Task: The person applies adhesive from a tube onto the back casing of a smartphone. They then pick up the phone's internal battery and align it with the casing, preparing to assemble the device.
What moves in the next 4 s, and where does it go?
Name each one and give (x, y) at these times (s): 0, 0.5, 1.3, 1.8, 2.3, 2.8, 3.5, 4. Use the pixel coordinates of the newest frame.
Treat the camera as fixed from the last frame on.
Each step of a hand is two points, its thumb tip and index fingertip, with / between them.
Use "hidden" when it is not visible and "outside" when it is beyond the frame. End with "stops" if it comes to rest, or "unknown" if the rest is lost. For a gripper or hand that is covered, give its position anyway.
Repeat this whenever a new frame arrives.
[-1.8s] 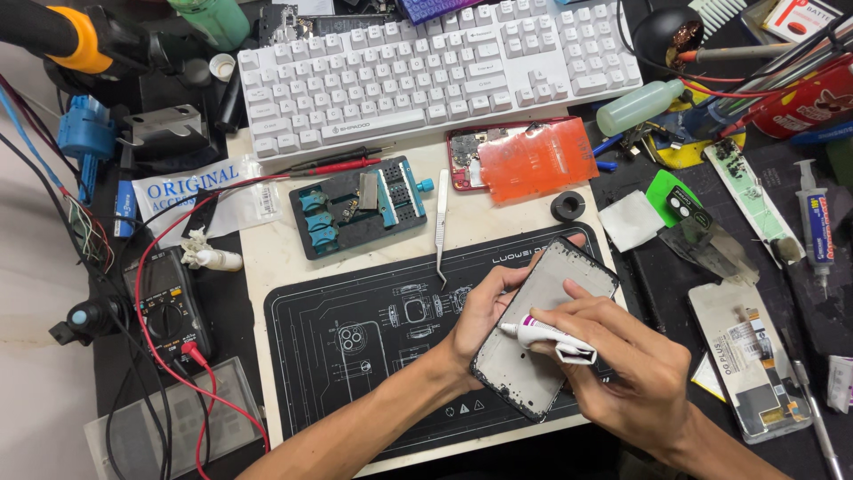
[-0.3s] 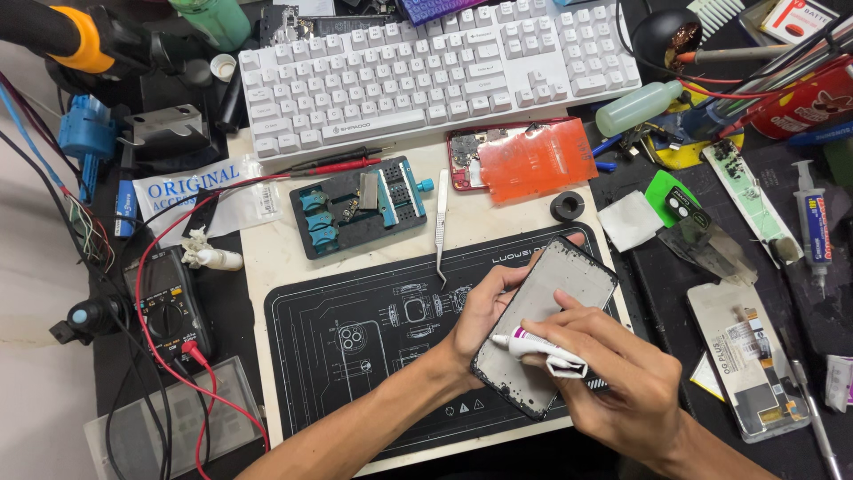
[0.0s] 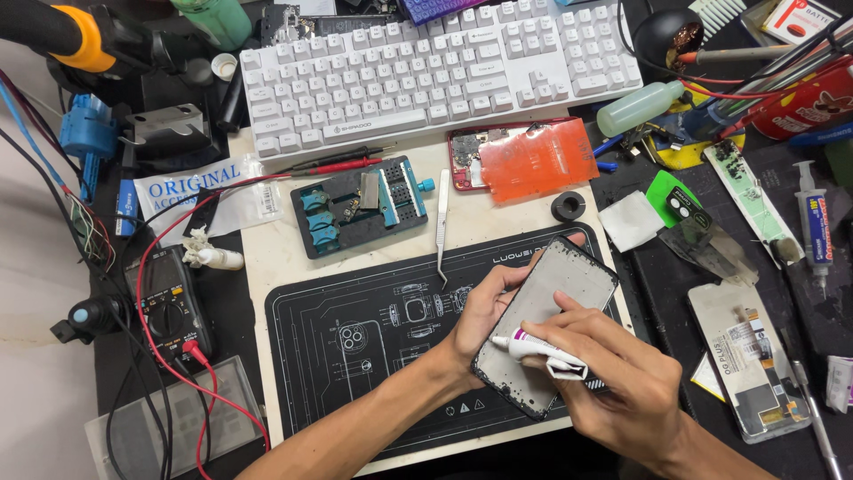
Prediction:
phone casing with gray inner plate: (544, 328) (545, 326) (543, 325) (539, 329) (534, 341) stops
crumpled white adhesive tube: (540, 351) (538, 354) (536, 355) (618, 281) (625, 255) (636, 242) (635, 259) (635, 271)
left hand: (523, 270)/(578, 270) (524, 267)/(580, 273) (524, 267)/(574, 254) (517, 254)/(571, 244) (515, 252)/(570, 257) stops
right hand: (541, 356)/(529, 322) (538, 360)/(528, 325) (542, 363)/(526, 324) (602, 298)/(599, 254) (614, 268)/(599, 232) (644, 245)/(637, 212) (652, 243)/(634, 238) (619, 291)/(620, 254)

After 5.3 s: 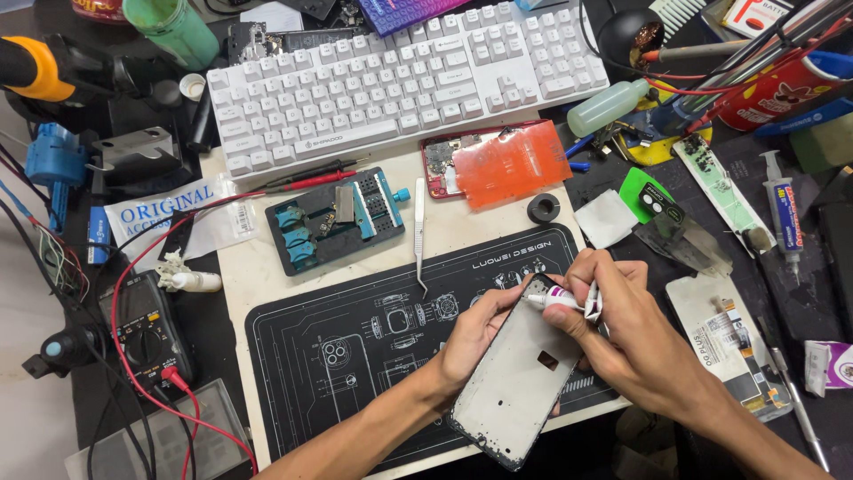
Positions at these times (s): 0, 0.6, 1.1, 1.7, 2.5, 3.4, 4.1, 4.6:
crumpled white adhesive tube: (565, 300) (567, 297) (568, 295) (572, 293) (573, 292) (581, 282) stops
left hand: (509, 286)/(572, 299) (511, 285)/(574, 322) (512, 289)/(576, 324) (515, 285)/(581, 321) stops
right hand: (550, 312)/(578, 299) (550, 311)/(580, 300) (552, 308)/(583, 300) (555, 302)/(589, 296) (556, 300)/(587, 296) (563, 291)/(593, 292) stops

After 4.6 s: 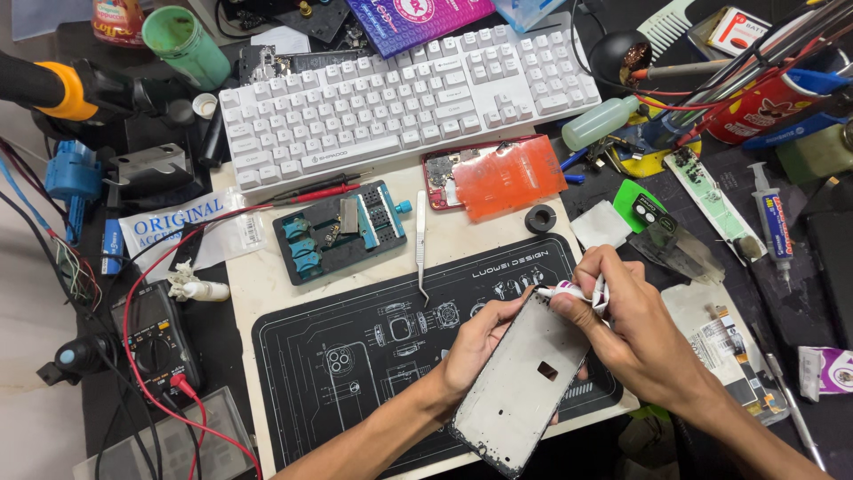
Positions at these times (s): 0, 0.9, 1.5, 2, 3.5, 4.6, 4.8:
phone casing with gray inner plate: (522, 381) (510, 356) (516, 328) (539, 310) (529, 282) (505, 276) (509, 285)
crumpled white adhesive tube: (573, 293) (580, 239) (589, 300) stops
phone display panel with flex cable: (722, 353) (722, 353) (722, 353) (722, 353) (711, 345) (783, 264) (713, 263)
gray-blue phone back cover: hidden hidden hidden hidden hidden (828, 286) (790, 289)
left hand: (514, 295)/(579, 321) (495, 282)/(562, 274) (496, 260)/(563, 273) (555, 352)/(535, 267) (518, 261)/(499, 215) (488, 243)/(497, 221) (494, 251)/(504, 225)
right hand: (558, 299)/(587, 298) (596, 246)/(596, 230) outside outside (722, 402)/(762, 316) (838, 292)/(756, 228) (716, 305)/(745, 231)

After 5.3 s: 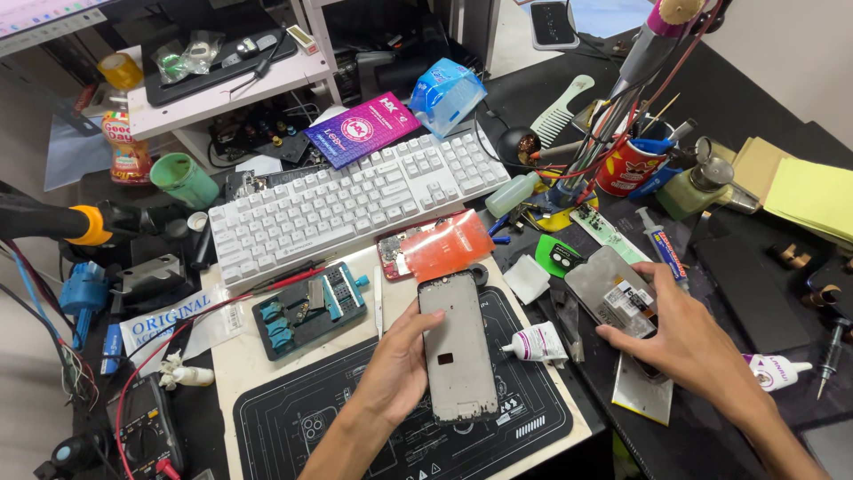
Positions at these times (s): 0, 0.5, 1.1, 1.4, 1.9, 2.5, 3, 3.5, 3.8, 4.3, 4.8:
phone casing with gray inner plate: (456, 347) (453, 347) (449, 333) (439, 323) (395, 305) (392, 298) (402, 303) (404, 307) (409, 306) (417, 310) (410, 306)
phone display panel with flex cable: (618, 301) (625, 296) (690, 316) (656, 329) (611, 347) (567, 363) (541, 230) (499, 304) (454, 307) (440, 314) (445, 315)
left hand: (438, 313)/(448, 289) (435, 317)/(442, 288) (415, 310)/(435, 281) (398, 297)/(431, 281) (352, 289)/(401, 269) (352, 282)/(403, 265) (373, 302)/(412, 271) (382, 323)/(414, 279) (398, 329)/(411, 271) (408, 337)/(417, 271) (399, 331)/(411, 270)
right hand: (598, 328)/(639, 270) (605, 325)/(645, 264) (682, 297)/(671, 269) (664, 344)/(657, 329) (645, 370)/(634, 360) (596, 350)/(583, 333) (601, 228)/(542, 229) (512, 361)/(521, 261) (487, 380)/(505, 264) (479, 386)/(501, 272) (481, 385)/(507, 269)

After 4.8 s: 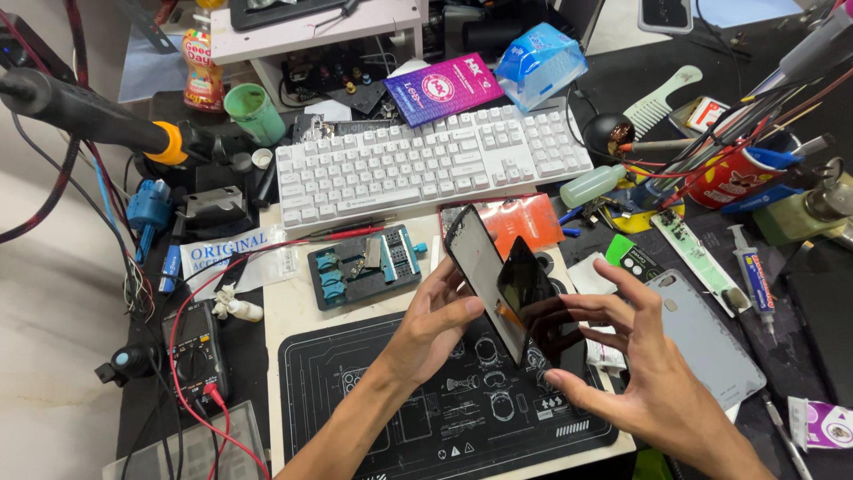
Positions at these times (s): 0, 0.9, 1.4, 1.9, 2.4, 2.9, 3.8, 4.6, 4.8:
phone casing with gray inner plate: (484, 284) (506, 300) (502, 304) (502, 305) (505, 306) (506, 308) (514, 299) stops
phone display panel with flex cable: (536, 300) (537, 289) (528, 295) (525, 296) stops
left hand: (474, 308)/(486, 246) (498, 322)/(507, 251) (500, 325)/(512, 259) (501, 326)/(511, 259) (506, 328)/(517, 264) (505, 331)/(519, 267) (506, 332)/(521, 271) stops
right hand: (553, 379)/(601, 262) (545, 360)/(591, 266) (535, 368)/(548, 291) (532, 368)/(543, 293) (527, 369)/(537, 296) (525, 370)/(534, 297) (524, 373)/(526, 302) stops

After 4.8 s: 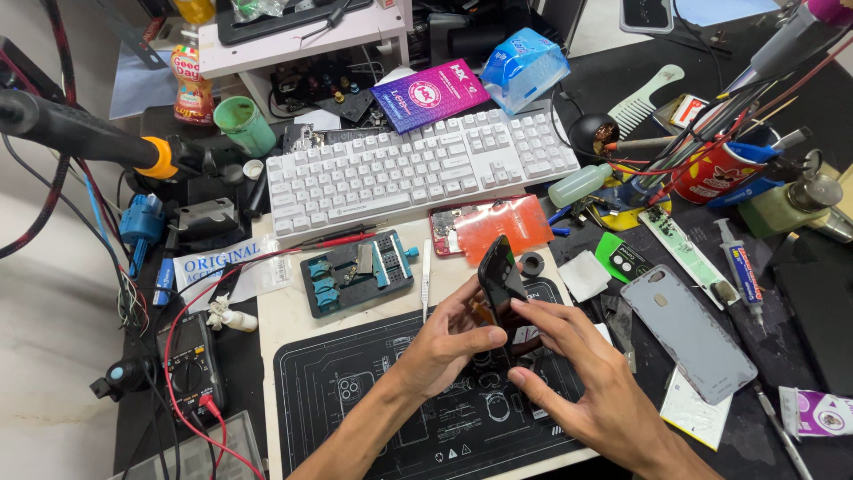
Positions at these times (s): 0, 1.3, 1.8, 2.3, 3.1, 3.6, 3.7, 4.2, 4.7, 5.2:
phone casing with gray inner plate: (505, 303) (525, 404) (532, 405) (543, 376) (550, 371) (552, 376) (552, 376) (520, 321) (544, 271) (542, 296)
phone display panel with flex cable: (510, 300) (528, 404) (534, 405) (545, 376) (551, 371) (553, 376) (553, 376) (520, 321) (544, 270) (542, 295)
left hand: (499, 339)/(513, 273) (508, 390)/(548, 393) (514, 386)/(558, 393) (553, 392)/(576, 382) (556, 383)/(577, 386) (564, 397)/(578, 389) (563, 402)/(576, 389) (536, 332)/(550, 324) (558, 266)/(583, 266) (550, 287)/(574, 289)
right hand: (514, 376)/(515, 302) (568, 352)/(548, 333) (570, 343)/(558, 336) (567, 323)/(553, 303) (568, 317)/(557, 305) (570, 325)/(563, 319) (569, 323)/(561, 318) (582, 310)/(589, 263) (561, 354)/(575, 322) (563, 356)/(598, 325)

